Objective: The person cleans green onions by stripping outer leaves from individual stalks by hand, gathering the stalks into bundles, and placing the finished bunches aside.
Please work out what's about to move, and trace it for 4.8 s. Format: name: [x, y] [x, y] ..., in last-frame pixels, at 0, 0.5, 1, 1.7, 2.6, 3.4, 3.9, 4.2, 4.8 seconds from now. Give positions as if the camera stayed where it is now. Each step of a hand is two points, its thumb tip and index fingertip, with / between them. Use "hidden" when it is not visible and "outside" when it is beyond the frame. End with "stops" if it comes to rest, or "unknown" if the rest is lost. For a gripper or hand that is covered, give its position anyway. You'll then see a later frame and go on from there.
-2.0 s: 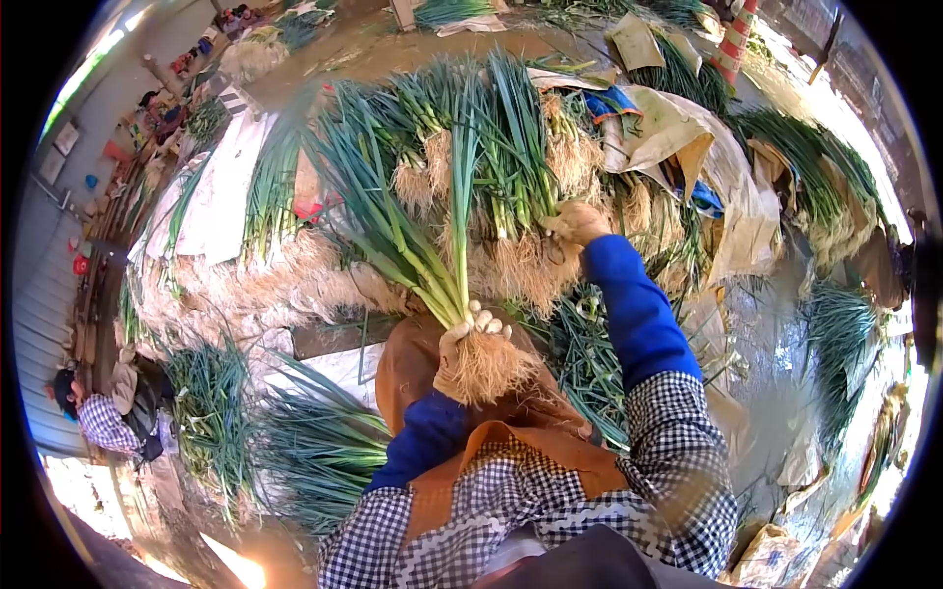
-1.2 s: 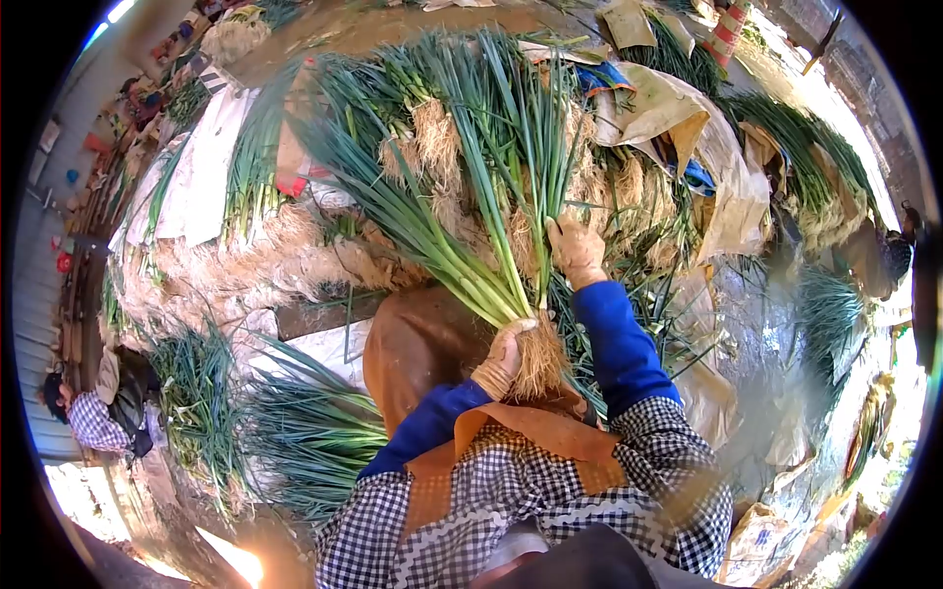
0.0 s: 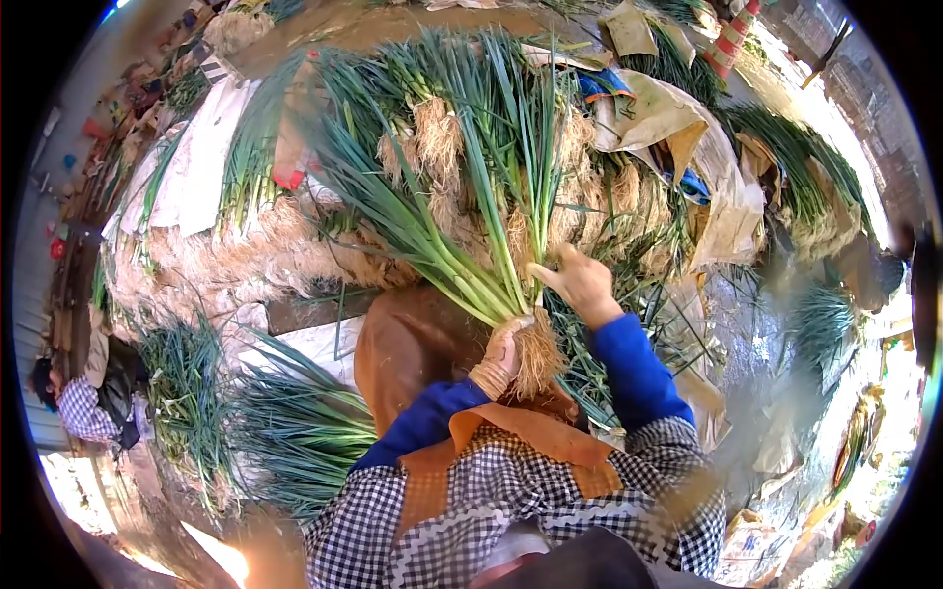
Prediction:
bundle of green onions: [469, 272] [467, 274] [465, 277] [470, 282] [467, 277] [452, 272] stops
left hand: [523, 319]/[535, 313] [527, 322]/[537, 315] [516, 324]/[531, 317] [520, 334]/[530, 326] [517, 333]/[539, 319] [499, 349]/[527, 331] [501, 324]/[519, 323] [509, 326]/[525, 326] [493, 326]/[517, 317]
right hand: [537, 269]/[562, 264] [548, 293]/[560, 300] [611, 320]/[625, 317] [544, 287]/[549, 295] [647, 348]/[663, 345] [526, 241]/[513, 251] [586, 322]/[590, 343] [532, 283]/[542, 286] [589, 328]/[584, 319]

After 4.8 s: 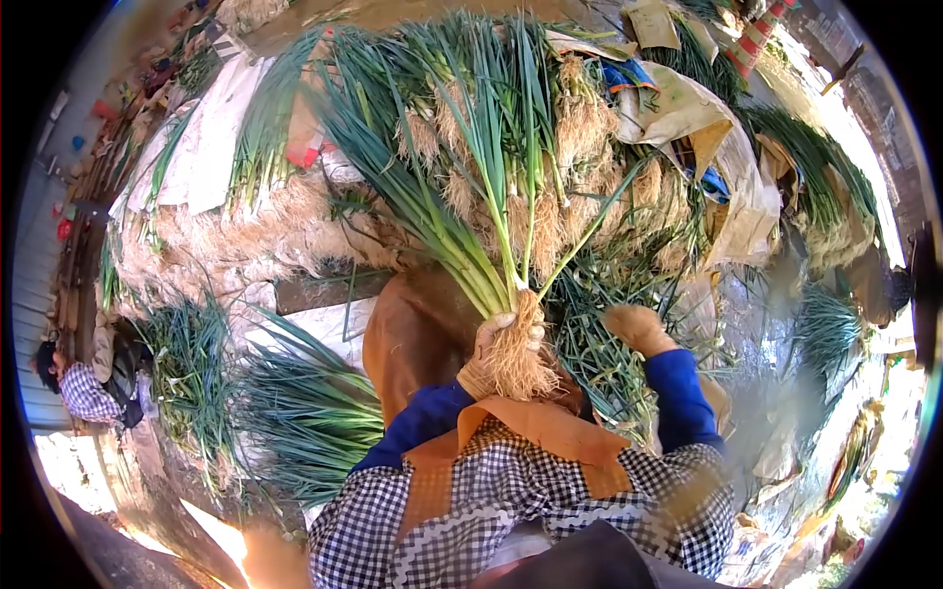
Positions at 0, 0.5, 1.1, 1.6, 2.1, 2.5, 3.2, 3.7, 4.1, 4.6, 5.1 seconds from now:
bundle of green onions: [471, 262] [452, 266] [462, 263] [463, 266] [458, 259] [461, 264] [457, 259] [476, 263] [451, 247] [494, 264] [475, 258]
left hand: [511, 316]/[536, 307] [499, 324]/[525, 315] [511, 316]/[530, 313] [507, 328]/[521, 319] [504, 316]/[531, 299] [513, 322]/[535, 304] [499, 303]/[521, 295] [517, 308]/[533, 296] [495, 307]/[511, 269] [544, 325]/[565, 317] [512, 311]/[532, 299]
right hand: [605, 322]/[600, 311] [509, 276]/[495, 278] [581, 278]/[589, 277] [529, 290]/[531, 296] [545, 311]/[537, 304] [551, 295]/[563, 300] [509, 288]/[499, 270] [550, 313]/[545, 283] [573, 183]/[579, 178] [542, 257]/[538, 247] [663, 320]/[672, 315]

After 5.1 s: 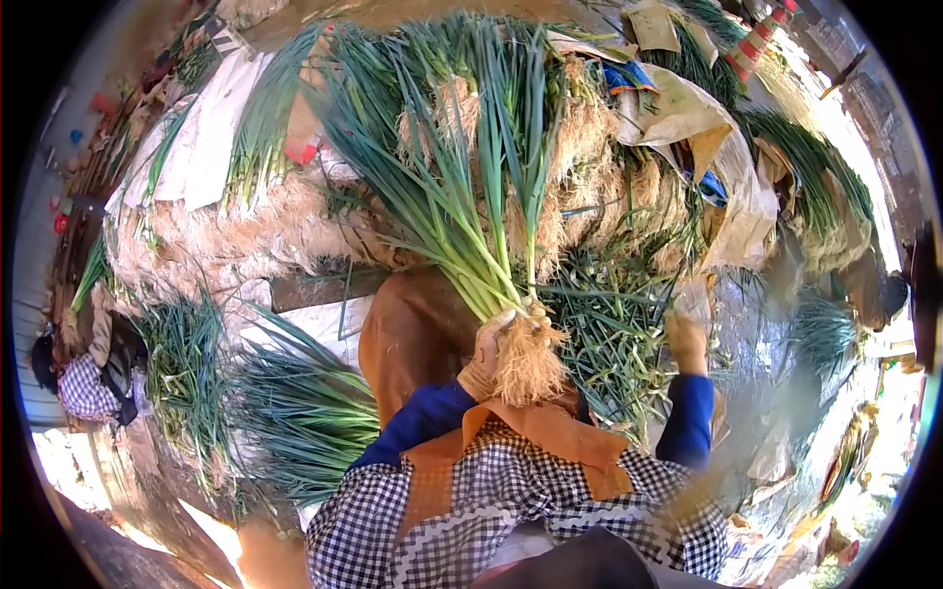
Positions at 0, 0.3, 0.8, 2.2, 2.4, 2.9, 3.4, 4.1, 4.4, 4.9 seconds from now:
bundle of green onions: [474, 258] [470, 261] [461, 264] [471, 262] [474, 264] [452, 268] [467, 268] stops
long green onion leaf: hidden hidden hidden [572, 221] [641, 232] hidden hidden hidden hidden hidden
left hand: [511, 311]/[530, 300] [493, 321]/[516, 308] [498, 311]/[513, 305] [517, 316]/[541, 308] [519, 313]/[541, 300] [483, 318]/[512, 310] [497, 320]/[528, 315] [499, 318]/[528, 306] [495, 316]/[519, 305] [512, 329]/[529, 318]
right hand: [660, 322]/[669, 316] [531, 257]/[514, 261] [573, 334]/[566, 339] [575, 278]/[567, 290] [648, 315]/[647, 323] [518, 240]/[522, 256] [563, 232]/[540, 247] [587, 313]/[585, 307] [541, 340]/[541, 338] [536, 315]/[528, 299]

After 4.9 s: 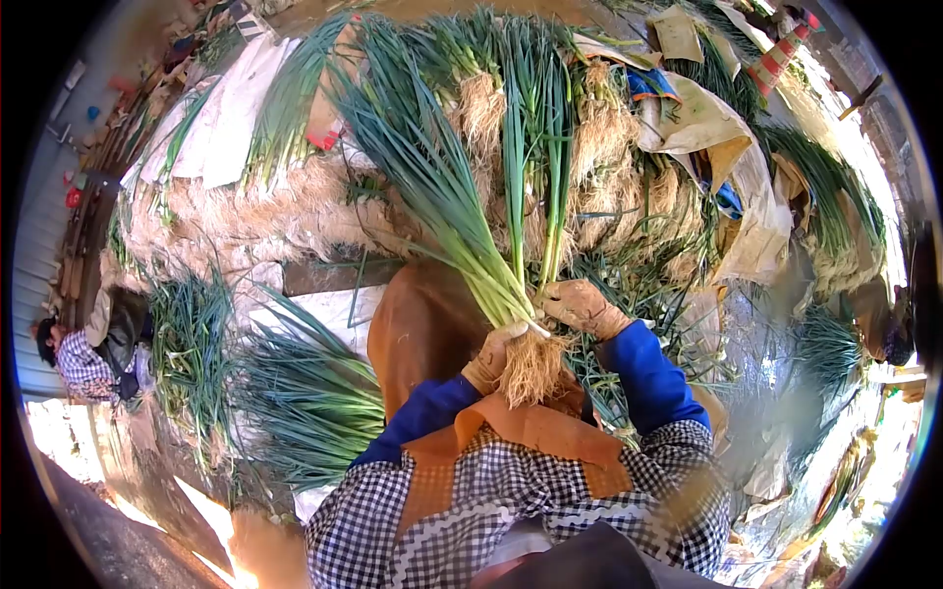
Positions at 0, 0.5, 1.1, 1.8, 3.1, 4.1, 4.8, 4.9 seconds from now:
bundle of green onions: [483, 265] [487, 271] [481, 268] [479, 270] [423, 232] [283, 282] [199, 327] [190, 326]
left hand: [525, 325]/[542, 316] [514, 330]/[533, 315] [491, 323]/[524, 312] [507, 321]/[530, 308] [338, 341]/[390, 292] [99, 442]/[92, 356] [73, 480]/[49, 409] unknown
right hand: [549, 312]/[542, 296] [542, 323]/[554, 317] [548, 299]/[526, 287] [601, 350]/[556, 357] [514, 330]/[467, 297] [455, 257]/[444, 251] [283, 278]/[282, 253] [294, 277]/[284, 260]

